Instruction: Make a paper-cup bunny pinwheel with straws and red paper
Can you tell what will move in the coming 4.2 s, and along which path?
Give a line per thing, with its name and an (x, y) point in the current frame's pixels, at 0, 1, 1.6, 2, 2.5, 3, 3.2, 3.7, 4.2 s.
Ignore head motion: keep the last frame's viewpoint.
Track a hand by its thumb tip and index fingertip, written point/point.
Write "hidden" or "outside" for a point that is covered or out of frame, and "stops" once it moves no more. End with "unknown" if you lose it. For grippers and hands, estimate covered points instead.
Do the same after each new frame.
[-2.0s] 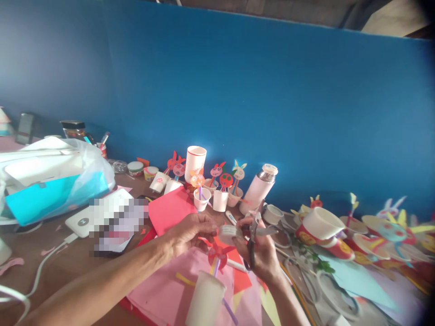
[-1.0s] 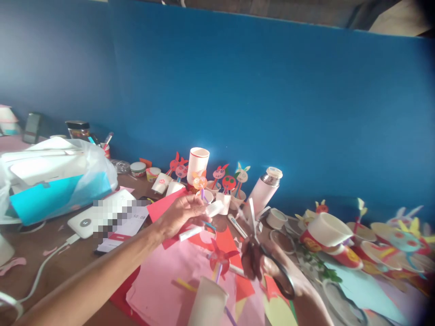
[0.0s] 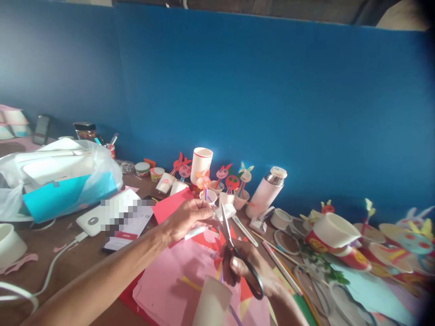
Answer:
black-handled scissors: (231, 247) (229, 245) (228, 247) (230, 247) (278, 276) (291, 289) (293, 293) (292, 298) (288, 300)
white tape roll: (227, 211) (227, 210) (229, 212) (228, 213) (223, 211) (225, 214) (225, 214) (227, 218) (231, 222)
left hand: (215, 210)/(211, 215) (213, 208)/(210, 213) (216, 211)/(212, 215) (215, 211)/(212, 215) (214, 206)/(213, 210) (215, 209)/(216, 212) (214, 209)/(217, 212) (217, 213)/(211, 218) (221, 216)/(216, 223)
right hand: (230, 261)/(222, 260) (225, 258)/(222, 261) (226, 257)/(219, 259) (223, 262)/(224, 259) (266, 284)/(269, 269) (291, 308)/(295, 287) (298, 321)/(294, 284) outside/(292, 280) (270, 260)/(265, 262)

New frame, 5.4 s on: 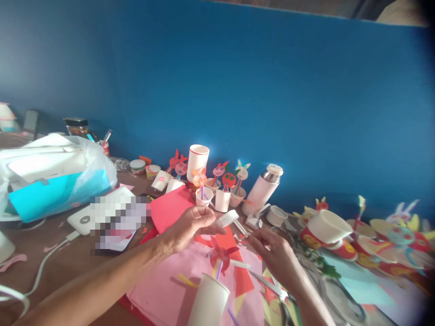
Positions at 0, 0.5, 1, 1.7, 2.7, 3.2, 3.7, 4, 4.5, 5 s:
white tape roll: (228, 218) (227, 218) (227, 217) (227, 219) (259, 227) (256, 245) stops
left hand: (218, 215)/(215, 222) (217, 213)/(215, 220) (216, 214)/(214, 220) (217, 216)/(213, 222) (221, 230)/(216, 232) (221, 229)/(216, 232) (222, 230)/(217, 233) (222, 231)/(217, 233) (221, 227)/(216, 231) (222, 231)/(218, 234)
right hand: (247, 234)/(251, 246) (254, 237)/(245, 238) (262, 231)/(266, 245) (270, 226)/(267, 232) (262, 233)/(266, 231) (271, 231)/(265, 227) (268, 229)/(265, 231) (270, 225)/(270, 239) (272, 226)/(270, 230) (257, 227)/(252, 230)

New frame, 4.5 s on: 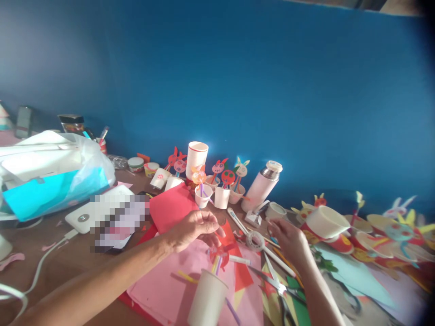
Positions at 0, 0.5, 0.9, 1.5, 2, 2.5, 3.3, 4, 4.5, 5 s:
paper cup with straws and red bunny: (209, 295) (209, 295) (209, 295) (209, 295) (209, 295) (209, 295) (214, 298) (224, 287) (220, 279) (221, 273)
left hand: (220, 224)/(215, 228) (222, 228)/(218, 231) (225, 234)/(222, 237) (224, 232)/(227, 233) (220, 233)/(221, 232) (217, 248)/(202, 260) (210, 248)/(202, 263) (226, 245)/(226, 247) (224, 241)/(216, 246) (230, 240)/(227, 245)
right hand: (271, 223)/(269, 226) (257, 223)/(252, 226) (227, 239)/(225, 240) (232, 234)/(234, 245) (237, 232)/(239, 240) (241, 256)/(240, 263) (232, 257)/(231, 264) (242, 244)/(239, 250) (255, 235)/(247, 238) (233, 236)/(236, 246)

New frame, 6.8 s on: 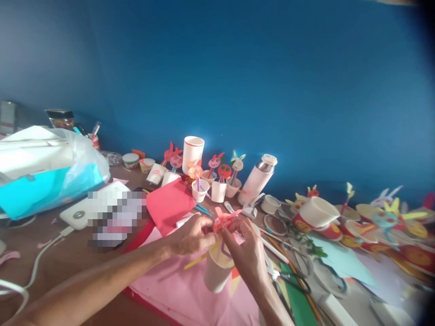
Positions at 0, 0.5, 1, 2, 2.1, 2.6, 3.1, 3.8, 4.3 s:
paper cup with straws and red bunny: (219, 264) (219, 263) (220, 264) (218, 261) (219, 261) (218, 266) (220, 274) stops
left hand: (219, 237)/(219, 243) (220, 233)/(216, 243) (222, 233)/(217, 244) (219, 223)/(218, 235) (219, 223)/(218, 235) (213, 223)/(215, 235) (219, 228)/(215, 243) (215, 224)/(214, 237) (215, 227)/(216, 240)
right hand: (225, 227)/(229, 236) (225, 229)/(228, 238) (225, 230)/(227, 237) (230, 228)/(229, 227) (229, 227)/(229, 227) (237, 222)/(231, 225) (230, 225)/(225, 233) (227, 229)/(226, 239) (231, 227)/(227, 241)

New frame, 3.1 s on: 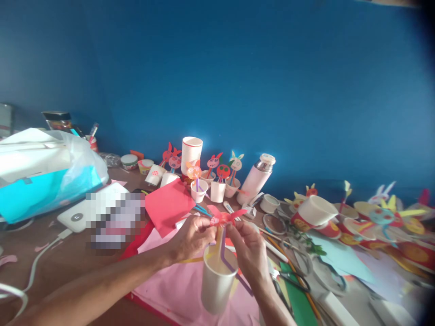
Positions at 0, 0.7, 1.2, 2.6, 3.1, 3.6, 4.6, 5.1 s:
left hand: (217, 228)/(214, 243) (214, 224)/(213, 237) (214, 227)/(215, 240) (218, 222)/(210, 236) (214, 227)/(215, 235) stops
right hand: (228, 225)/(224, 233) (226, 229)/(225, 239) (230, 227)/(226, 241) (226, 229)/(224, 241) (228, 226)/(226, 240) (229, 226)/(224, 241) (228, 228)/(225, 238) (227, 227)/(223, 235)

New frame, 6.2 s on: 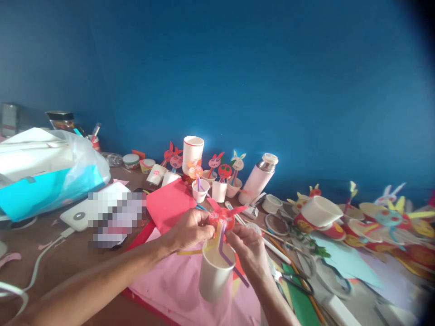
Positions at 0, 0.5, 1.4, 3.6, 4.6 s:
paper cup with straws and red bunny: (217, 267) (216, 266) (225, 250) (198, 226) (205, 225)
left hand: (214, 231)/(213, 233) (212, 230)/(216, 231) (214, 216)/(217, 215) (203, 192)/(206, 198) (170, 209)/(181, 207)
right hand: (226, 230)/(225, 241) (227, 229)/(222, 234) (235, 222)/(234, 234) (202, 239)/(201, 218) (209, 237)/(207, 218)

